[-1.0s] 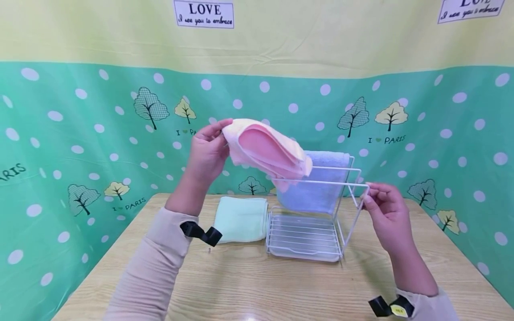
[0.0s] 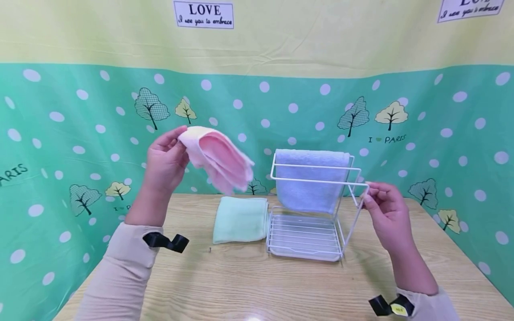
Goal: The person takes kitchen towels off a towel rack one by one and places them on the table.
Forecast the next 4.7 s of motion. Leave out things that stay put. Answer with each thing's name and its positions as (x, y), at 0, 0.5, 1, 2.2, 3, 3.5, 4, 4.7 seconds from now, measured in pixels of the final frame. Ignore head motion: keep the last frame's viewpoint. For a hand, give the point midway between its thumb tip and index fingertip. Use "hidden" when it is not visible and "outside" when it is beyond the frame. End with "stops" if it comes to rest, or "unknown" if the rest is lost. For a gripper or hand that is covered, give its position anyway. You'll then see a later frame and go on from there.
pink towel: (218, 159) (212, 172) (211, 181) (216, 209) (191, 227) (185, 228) stops
left hand: (183, 131) (182, 146) (181, 157) (185, 188) (160, 217) (153, 224) (152, 225) (174, 225)

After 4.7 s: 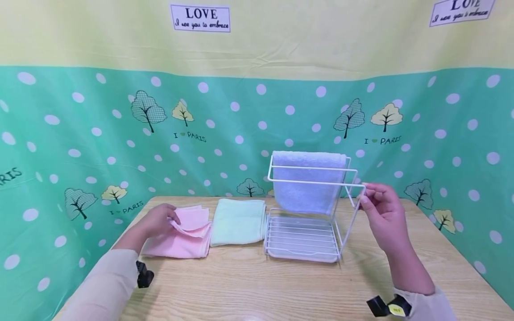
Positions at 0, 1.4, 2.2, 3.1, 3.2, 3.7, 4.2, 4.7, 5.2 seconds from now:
pink towel: (181, 233) (186, 229) (167, 224) stops
left hand: (171, 228) (178, 199) (201, 188) (212, 189) (213, 189) (220, 187) (231, 183) (242, 176) (255, 170)

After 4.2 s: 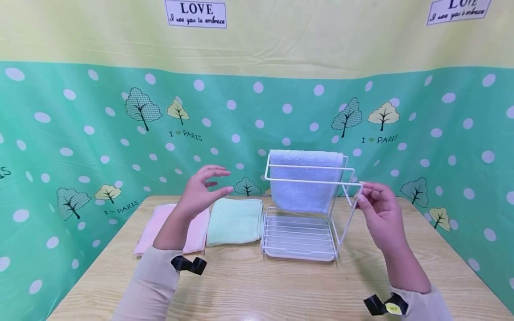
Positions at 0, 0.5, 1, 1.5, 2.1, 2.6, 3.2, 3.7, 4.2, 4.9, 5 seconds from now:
left hand: (227, 182) (239, 176) (252, 170) (265, 164) (278, 156) (286, 153) (292, 153) (296, 157) (303, 159) (303, 150) (303, 147)

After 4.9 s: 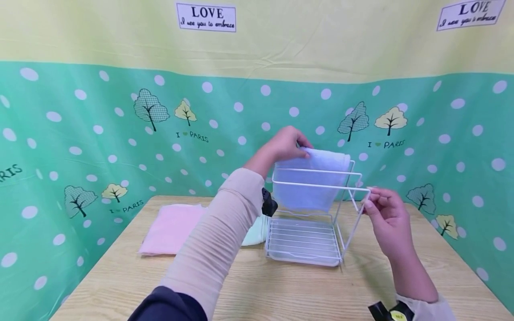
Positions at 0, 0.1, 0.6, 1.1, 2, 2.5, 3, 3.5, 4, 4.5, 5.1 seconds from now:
light blue towel: (310, 179) (310, 176) (307, 167) (305, 158) (302, 145) (299, 137) (291, 126) (274, 115) (248, 135) (241, 145) (231, 162)
left hand: (310, 154) (310, 151) (304, 142) (294, 131) (282, 120) (273, 114) (261, 104) (237, 95) (219, 106) (210, 118) (201, 134)

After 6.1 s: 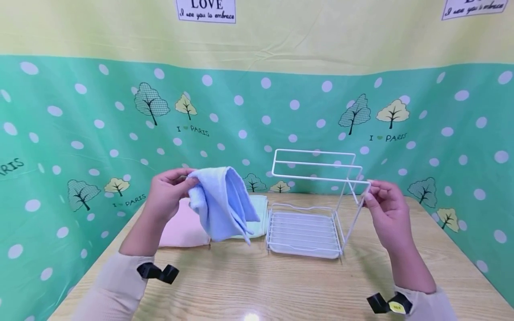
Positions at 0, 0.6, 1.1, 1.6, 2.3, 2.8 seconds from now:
light blue towel: (222, 202) (230, 232) (242, 245) (229, 248) (205, 255) (196, 256)
left hand: (193, 176) (203, 206) (209, 222) (196, 231) (171, 257) (164, 258)

